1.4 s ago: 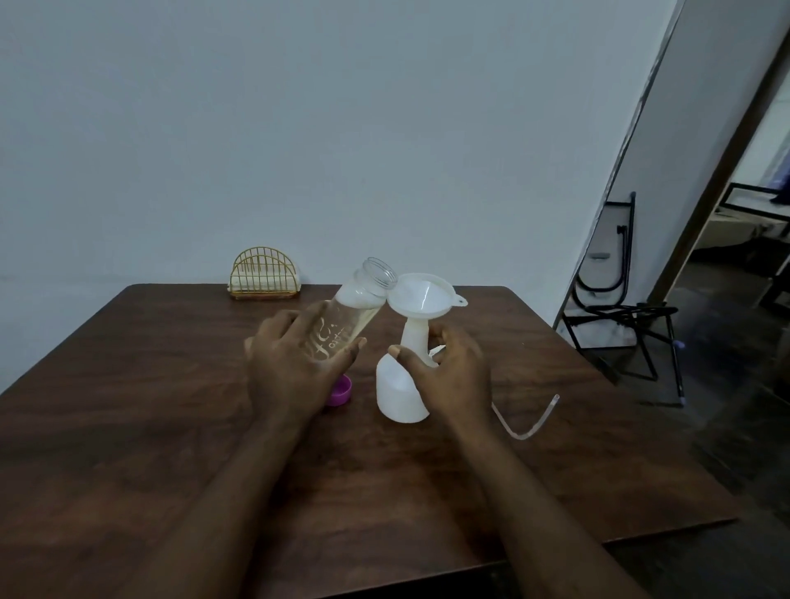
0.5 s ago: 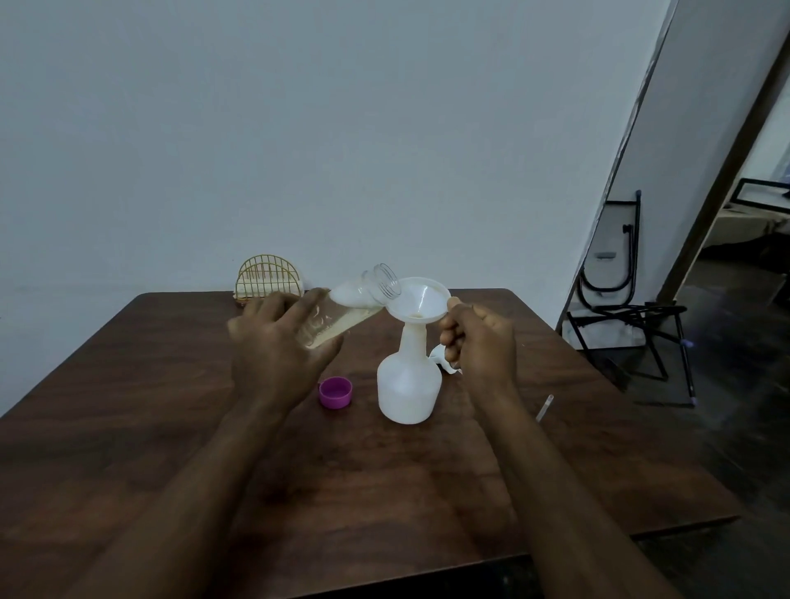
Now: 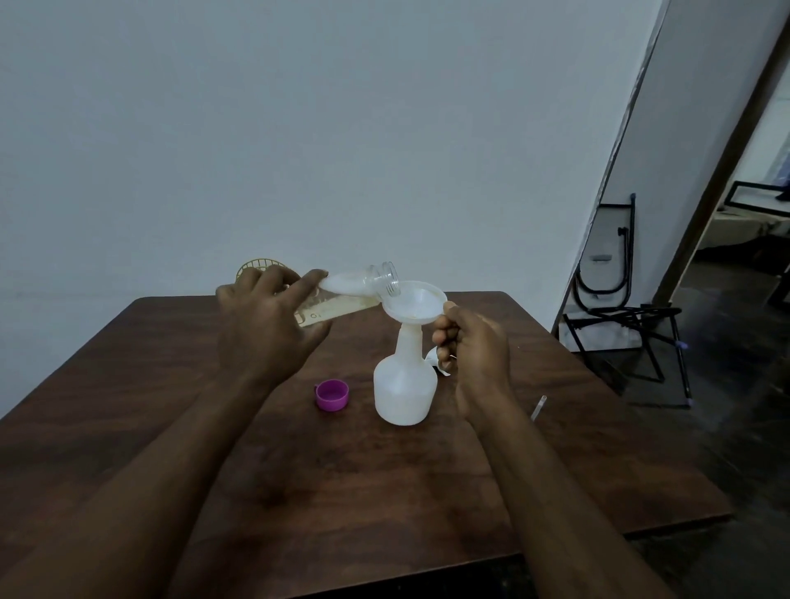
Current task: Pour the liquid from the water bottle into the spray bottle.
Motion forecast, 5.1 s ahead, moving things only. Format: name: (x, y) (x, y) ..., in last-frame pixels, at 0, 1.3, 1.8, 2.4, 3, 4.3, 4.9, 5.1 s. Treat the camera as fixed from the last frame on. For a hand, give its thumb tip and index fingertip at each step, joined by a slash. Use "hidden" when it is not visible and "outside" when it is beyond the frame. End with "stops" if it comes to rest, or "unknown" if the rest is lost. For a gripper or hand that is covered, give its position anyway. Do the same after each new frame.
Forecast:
left hand: (323, 316)/(314, 273) (323, 304)/(317, 261) (320, 305)/(316, 260) stops

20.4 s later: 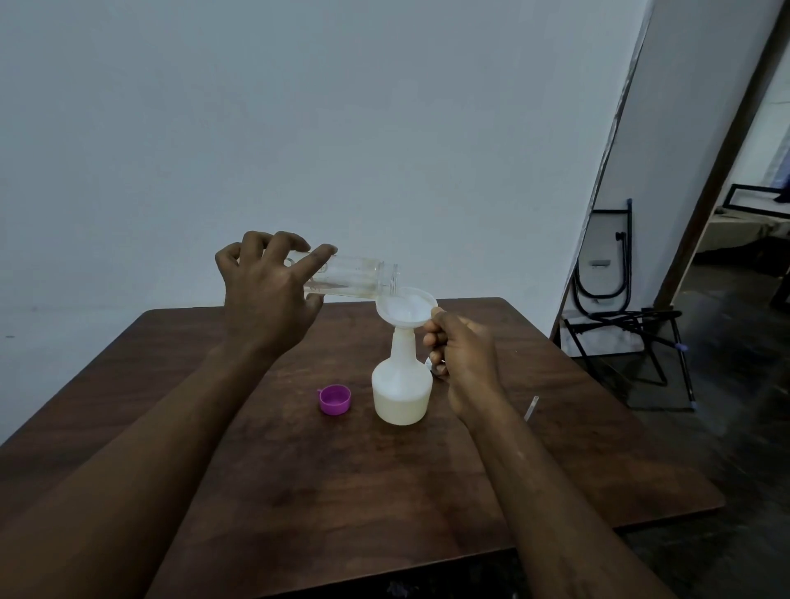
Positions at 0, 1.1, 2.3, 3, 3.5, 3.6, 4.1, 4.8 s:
clear water bottle: (330, 274) (333, 272) (338, 267) (343, 266) (346, 264) stops
left hand: (307, 288)/(322, 245) (308, 284)/(326, 243) (306, 276)/(333, 239) (310, 266)/(341, 239) (314, 258)/(347, 237) stops

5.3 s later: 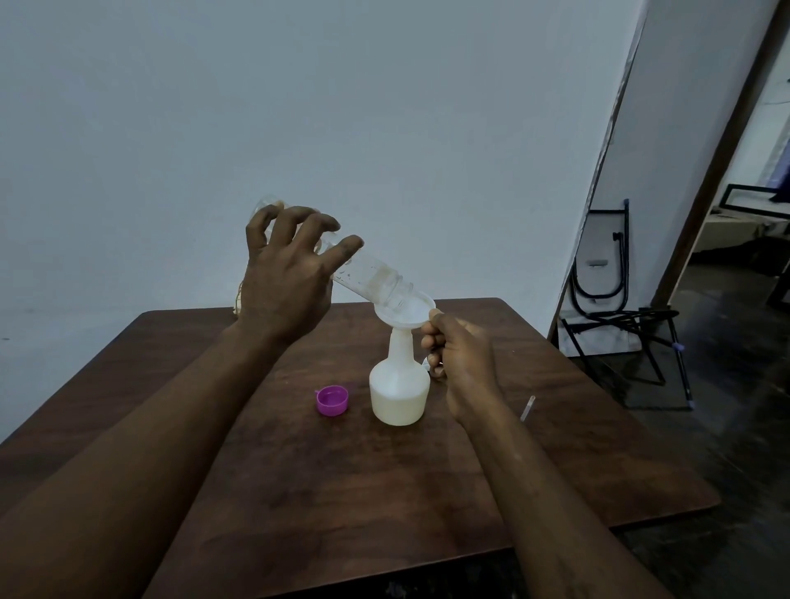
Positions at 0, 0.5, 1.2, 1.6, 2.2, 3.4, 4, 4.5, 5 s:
clear water bottle: (343, 264) (344, 267) (340, 270) (326, 289) (307, 325) (288, 350) (279, 354) (275, 353) (253, 350)
white plastic funnel: (405, 311) (404, 311) (405, 311) (405, 307) (394, 299) (403, 306) (407, 298) (396, 285) (336, 349)
left hand: (311, 256)/(343, 235) (312, 260)/(343, 239) (310, 273)/(338, 242) (318, 310)/(321, 266) (326, 343)/(294, 307) (311, 359)/(278, 335) (304, 367)/(275, 353) (302, 365)/(274, 362) (279, 363)/(244, 366)
right hand: (431, 315)/(422, 332) (431, 315)/(421, 331) (432, 317)/(428, 332) (433, 312)/(430, 326) (422, 299)/(418, 318) (431, 313)/(427, 325) (437, 304)/(431, 318) (428, 292)/(421, 309) (351, 377)/(354, 380)

